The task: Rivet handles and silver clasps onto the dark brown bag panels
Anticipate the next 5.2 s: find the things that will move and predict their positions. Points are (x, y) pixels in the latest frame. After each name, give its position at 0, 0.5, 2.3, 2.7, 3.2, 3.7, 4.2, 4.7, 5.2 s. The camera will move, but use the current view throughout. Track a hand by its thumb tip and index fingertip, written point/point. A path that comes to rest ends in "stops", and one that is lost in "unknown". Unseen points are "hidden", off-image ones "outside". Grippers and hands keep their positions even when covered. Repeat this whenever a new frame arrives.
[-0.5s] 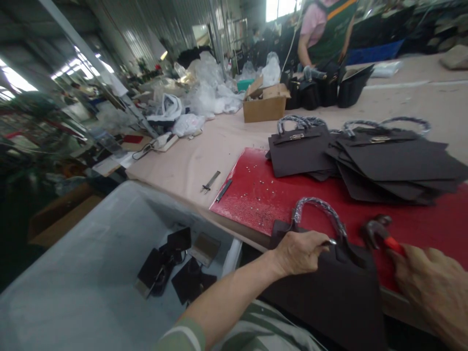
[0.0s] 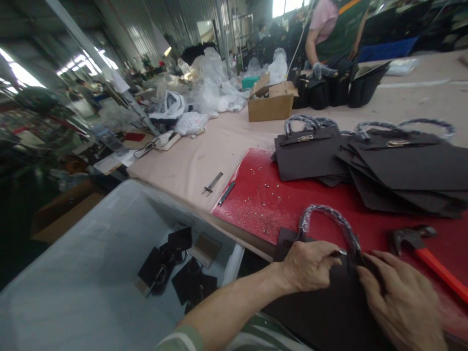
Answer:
dark brown bag panel with wrapped handle: (333, 297) (318, 291) hidden hidden hidden hidden hidden hidden hidden
dark brown bag panel with handle and silver clasp: (415, 164) (415, 164) (415, 164) (415, 164) (415, 164) (415, 164) (415, 164) (412, 177) (395, 168)
small metal rivet setter: (341, 254) (228, 165) hidden hidden hidden hidden hidden hidden hidden
left hand: (338, 260)/(343, 260) (233, 171)/(230, 174) unknown
right hand: (364, 268)/(365, 244) (352, 267)/(357, 255) (333, 320)/(330, 315) (416, 336)/(410, 322) (421, 307)/(419, 298) (436, 307)/(430, 301) (455, 292)/(466, 287) outside (465, 298)/outside

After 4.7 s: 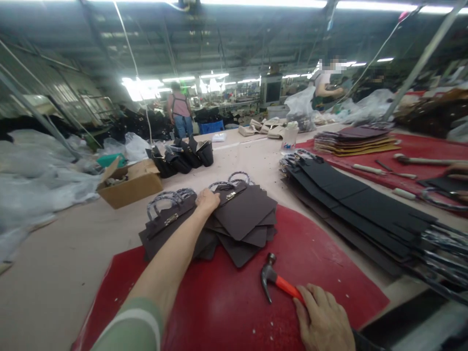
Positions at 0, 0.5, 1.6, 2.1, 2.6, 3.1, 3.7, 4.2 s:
dark brown bag panel with handle and silver clasp: (245, 210) (233, 213) outside outside outside outside outside outside
left hand: (219, 194)/(210, 194) (207, 178)/(205, 175) (193, 307)/(191, 300) outside outside outside outside unknown
right hand: (298, 296)/(298, 287) (298, 297)/(298, 289) (280, 320)/(277, 297) outside/(217, 340) outside/(218, 327) outside/(215, 323) outside/(222, 329) outside/(219, 331)

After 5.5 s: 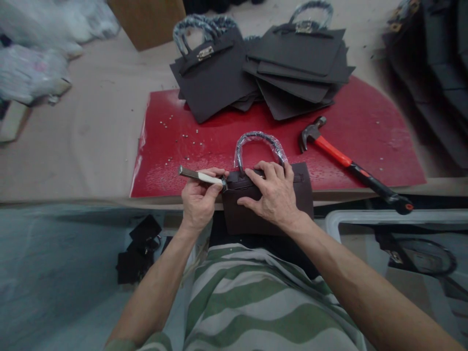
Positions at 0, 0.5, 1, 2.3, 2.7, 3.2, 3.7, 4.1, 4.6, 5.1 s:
claw hammer with orange and black handle: (350, 164) (350, 164) (350, 164) (350, 164) (350, 164) (350, 164) (350, 164) (350, 164) (355, 165) (407, 160)
dark brown bag panel with handle and silver clasp: (267, 200) (267, 197) (267, 194) (269, 203) (269, 200) (269, 200) (270, 200) (276, 201) (277, 201) (273, 206)
two-pronged metal punch: (205, 178) (204, 177) (206, 177) (212, 167) (215, 162) (218, 164) (220, 170) (226, 169) (228, 169) (233, 166)
left hand: (223, 182)/(215, 177) (224, 181)/(216, 176) (226, 182)/(218, 177) (228, 177)/(226, 170) (230, 172)/(228, 166) (231, 173)/(230, 168) (233, 177)/(233, 173) (235, 177)/(236, 174) (235, 177)/(238, 173) (235, 178)/(240, 170)
right hand: (240, 200)/(247, 171) (241, 199)/(247, 170) (241, 198)/(246, 170) (245, 187)/(244, 169) (242, 182)/(242, 167) (251, 189)/(247, 168) (252, 185)/(250, 169) (302, 166)/(299, 152) (361, 171)/(367, 163) (391, 163)/(408, 183)

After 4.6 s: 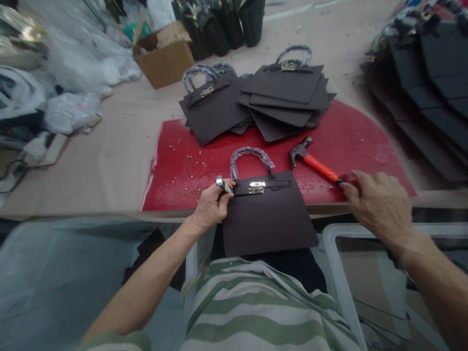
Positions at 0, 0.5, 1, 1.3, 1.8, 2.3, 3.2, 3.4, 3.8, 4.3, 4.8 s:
claw hammer with orange and black handle: (340, 180) (369, 177) (312, 198) (300, 205) (334, 186) (330, 175) stops
dark brown bag panel with handle and silver clasp: (268, 214) (264, 219) (264, 219) (262, 220) (263, 218) (266, 222) (259, 221) (260, 221) (258, 218) stops
two-pronged metal punch: (224, 185) (228, 183) (230, 182) (230, 184) (227, 183) (225, 187) (263, 180) (255, 178) (246, 177) stops
left hand: (230, 193)/(232, 189) (230, 193)/(234, 186) (230, 193)/(234, 188) (230, 193)/(233, 189) (229, 194)/(233, 186) (230, 194)/(233, 190) (272, 187)/(273, 184) (266, 184)/(268, 182) (260, 184)/(260, 181) stops
right hand: (347, 185)/(352, 178) (360, 180)/(376, 197) (307, 211)/(327, 225) (299, 221)/(326, 234) (330, 195)/(343, 210) (293, 193)/(294, 172) (270, 202)/(277, 179) (272, 199)/(278, 181) (279, 194)/(279, 192) (279, 195)/(280, 189) (291, 202)/(294, 190)

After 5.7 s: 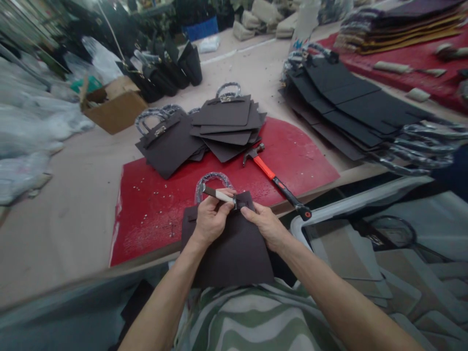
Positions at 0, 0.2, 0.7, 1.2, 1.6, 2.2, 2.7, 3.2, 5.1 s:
claw hammer with orange and black handle: (274, 178) (274, 178) (274, 178) (274, 178) (274, 178) (274, 178) (274, 178) (274, 178) (325, 204)
two-pronged metal punch: (220, 196) (218, 194) (207, 198) (211, 197) (210, 196) (220, 199) (220, 197) (226, 193) (241, 198)
left hand: (231, 200)/(233, 197) (229, 201)/(231, 196) (222, 204)/(223, 200) (225, 204)/(225, 201) (224, 202)/(224, 199) (230, 205)/(231, 201) (231, 205)/(232, 200) (232, 201)/(234, 197) (238, 205)/(240, 205)
right hand: (242, 209)/(237, 205) (242, 211)/(239, 208) (242, 217)/(234, 209) (239, 214)/(234, 211) (239, 212)/(234, 210) (244, 228)/(239, 220) (245, 226)/(239, 217) (244, 218)/(244, 217) (311, 210)/(326, 227)

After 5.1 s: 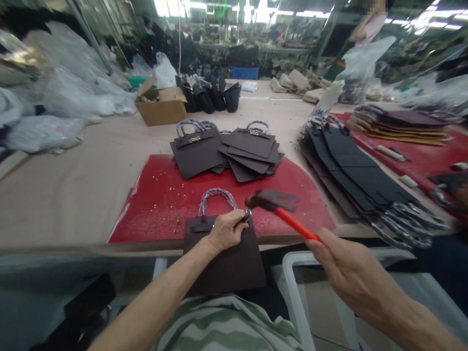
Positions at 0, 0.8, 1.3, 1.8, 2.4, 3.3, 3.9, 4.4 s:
claw hammer with orange and black handle: (319, 240) (299, 219) (292, 212) stops
two-pronged metal punch: (247, 215) (219, 199) (201, 188) (160, 196) (155, 199) stops

